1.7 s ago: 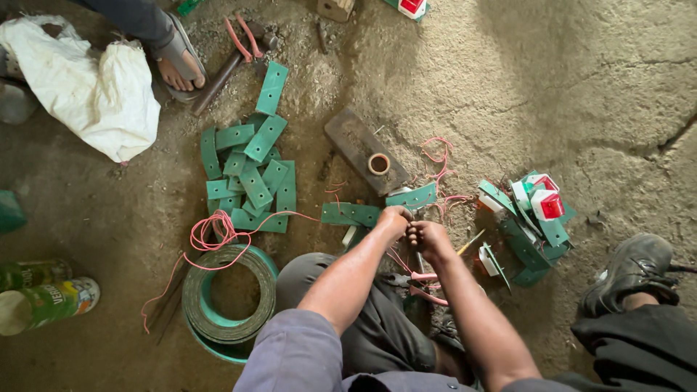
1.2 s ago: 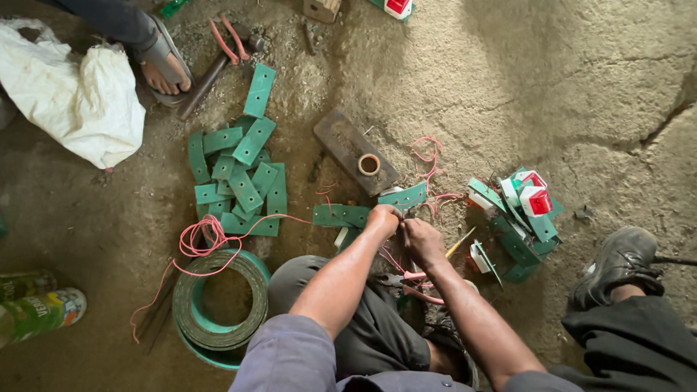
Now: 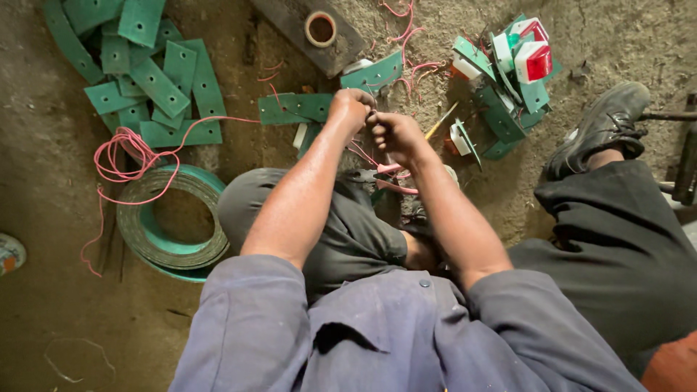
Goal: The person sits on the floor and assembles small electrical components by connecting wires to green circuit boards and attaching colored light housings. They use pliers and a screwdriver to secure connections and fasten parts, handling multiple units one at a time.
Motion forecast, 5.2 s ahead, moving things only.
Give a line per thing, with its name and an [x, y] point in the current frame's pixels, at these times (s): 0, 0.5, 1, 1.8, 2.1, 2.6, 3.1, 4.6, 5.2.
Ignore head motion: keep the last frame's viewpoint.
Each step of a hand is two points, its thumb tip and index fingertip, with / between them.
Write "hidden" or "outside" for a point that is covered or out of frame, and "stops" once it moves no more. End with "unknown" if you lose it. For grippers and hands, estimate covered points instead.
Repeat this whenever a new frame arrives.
roll of electrical tape: [320, 28] [320, 28] [320, 28] [320, 28] [320, 28] [320, 28] [320, 28] [506, 344] hidden
left hand: [368, 107]/[375, 104] [369, 106]/[378, 103] [371, 105]/[378, 100] [367, 104]/[378, 99] [367, 107]/[373, 103] [368, 109]/[369, 104] [369, 119]/[363, 112] [425, 298]/[480, 249] [408, 375]/[473, 368]
right hand: [376, 117]/[373, 115] [382, 105]/[382, 110] [380, 116]/[385, 113] [380, 102]/[382, 113] [381, 114]/[379, 111] [375, 109]/[367, 103] [375, 97]/[369, 104] [365, 108]/[365, 105] [365, 107]/[364, 114]

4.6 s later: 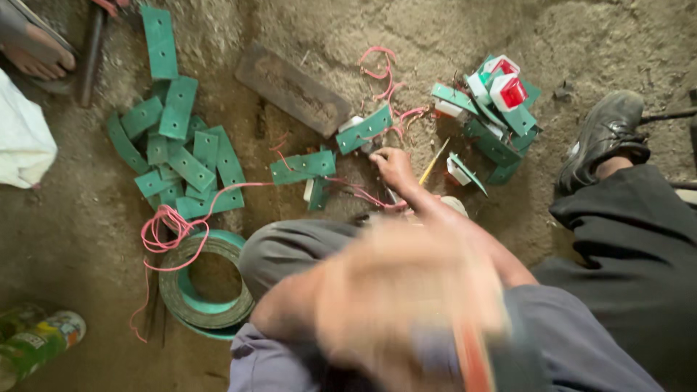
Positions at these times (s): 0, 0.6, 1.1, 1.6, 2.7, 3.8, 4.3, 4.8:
roll of electrical tape: [485, 351] hidden hidden hidden [371, 156] [376, 144] [376, 160] [386, 149]
short pink connecting wire: [362, 193] [362, 193] [360, 192] [369, 197] stops
left hand: [422, 321]/[451, 263] outside/[460, 379] outside/[472, 373] [367, 157]/[361, 155] [372, 161]/[367, 156] [381, 145]/[377, 150] [374, 137]/[375, 152] [378, 147]/[375, 150]
right hand: [371, 157]/[371, 154] [371, 156]/[371, 162] [372, 148]/[370, 159] [381, 160]/[379, 162] [380, 158]/[378, 153] [382, 160]/[379, 162] [388, 151]/[388, 152] [381, 159]/[379, 163]

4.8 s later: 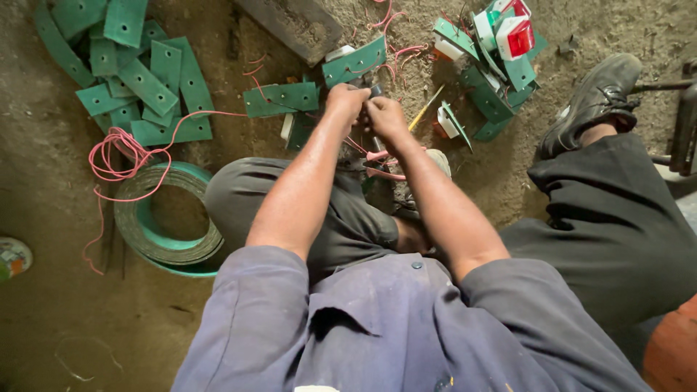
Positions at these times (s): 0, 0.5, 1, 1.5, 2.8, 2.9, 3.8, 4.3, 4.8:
roll of electrical tape: [374, 93] [365, 98] [380, 79] hidden [372, 90] [365, 86] hidden hidden hidden
left hand: [365, 90]/[361, 93] [368, 90]/[368, 98] [378, 77]/[376, 79] [366, 86]/[356, 93] [369, 83]/[366, 87] [367, 84]/[356, 93] [366, 93]/[364, 101] [359, 105]/[350, 103] [355, 103]/[346, 107]
right hand: [367, 104]/[364, 108] [380, 89]/[380, 92] [378, 97]/[375, 96] [375, 93]/[376, 93] [362, 105]/[364, 105] [365, 102]/[364, 100] [369, 103]/[369, 100] [360, 96]/[363, 94] [353, 91]/[352, 91]

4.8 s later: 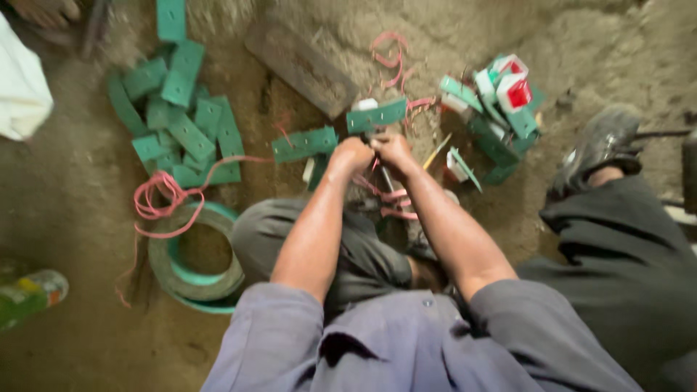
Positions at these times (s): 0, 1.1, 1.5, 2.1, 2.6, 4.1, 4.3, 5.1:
roll of electrical tape: hidden hidden [318, 71] hidden hidden [307, 85] stops
green plate with orange light: [377, 115] [377, 115] [377, 115] [349, 119] [337, 135] [347, 165] stops
green plate with orange light: [460, 95] [460, 95] [460, 95] [460, 95] [460, 95] [413, 130] [381, 126] [373, 108]
left hand: [370, 149]/[362, 152] [399, 125]/[395, 121] [340, 60]/[333, 61] [309, 48]/[299, 67] [328, 75]/[307, 61] [371, 85]/[365, 75] [377, 123]/[378, 105] [373, 125]/[381, 117]
right hand: [369, 138]/[368, 138] [361, 140]/[359, 142] [363, 145]/[368, 148] [369, 129]/[368, 99] [368, 154]/[379, 140] [424, 125]/[419, 121] [387, 128]/[382, 124] [391, 124]/[387, 122]

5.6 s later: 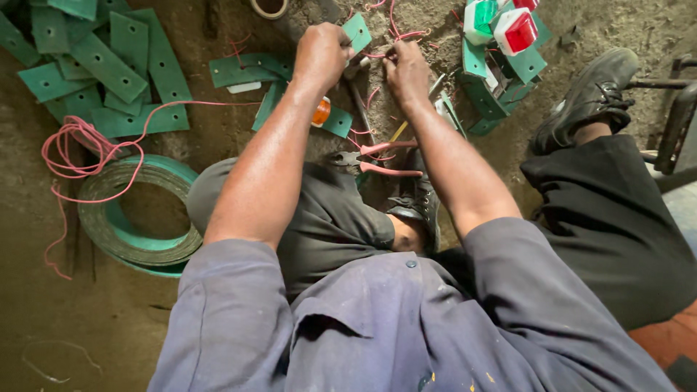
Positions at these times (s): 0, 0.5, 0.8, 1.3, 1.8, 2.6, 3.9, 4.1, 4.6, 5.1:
green plate with orange light: [351, 38] [352, 25] [338, 40] [338, 40] [334, 47] [341, 40] stops
left hand: [353, 52]/[349, 43] [372, 53]/[379, 40] [364, 67]/[356, 64] [341, 114]/[326, 104] [360, 92]/[355, 84] [355, 84]/[354, 75] [352, 74]/[356, 70] stops
right hand: [382, 60]/[390, 53] [393, 73]/[398, 69] [372, 75]/[369, 69] [375, 93]/[362, 94] [356, 42]/[348, 29] [362, 80]/[357, 78] [360, 78]/[362, 72] [358, 77]/[359, 75] [363, 83]/[361, 72] [361, 77]/[360, 69]

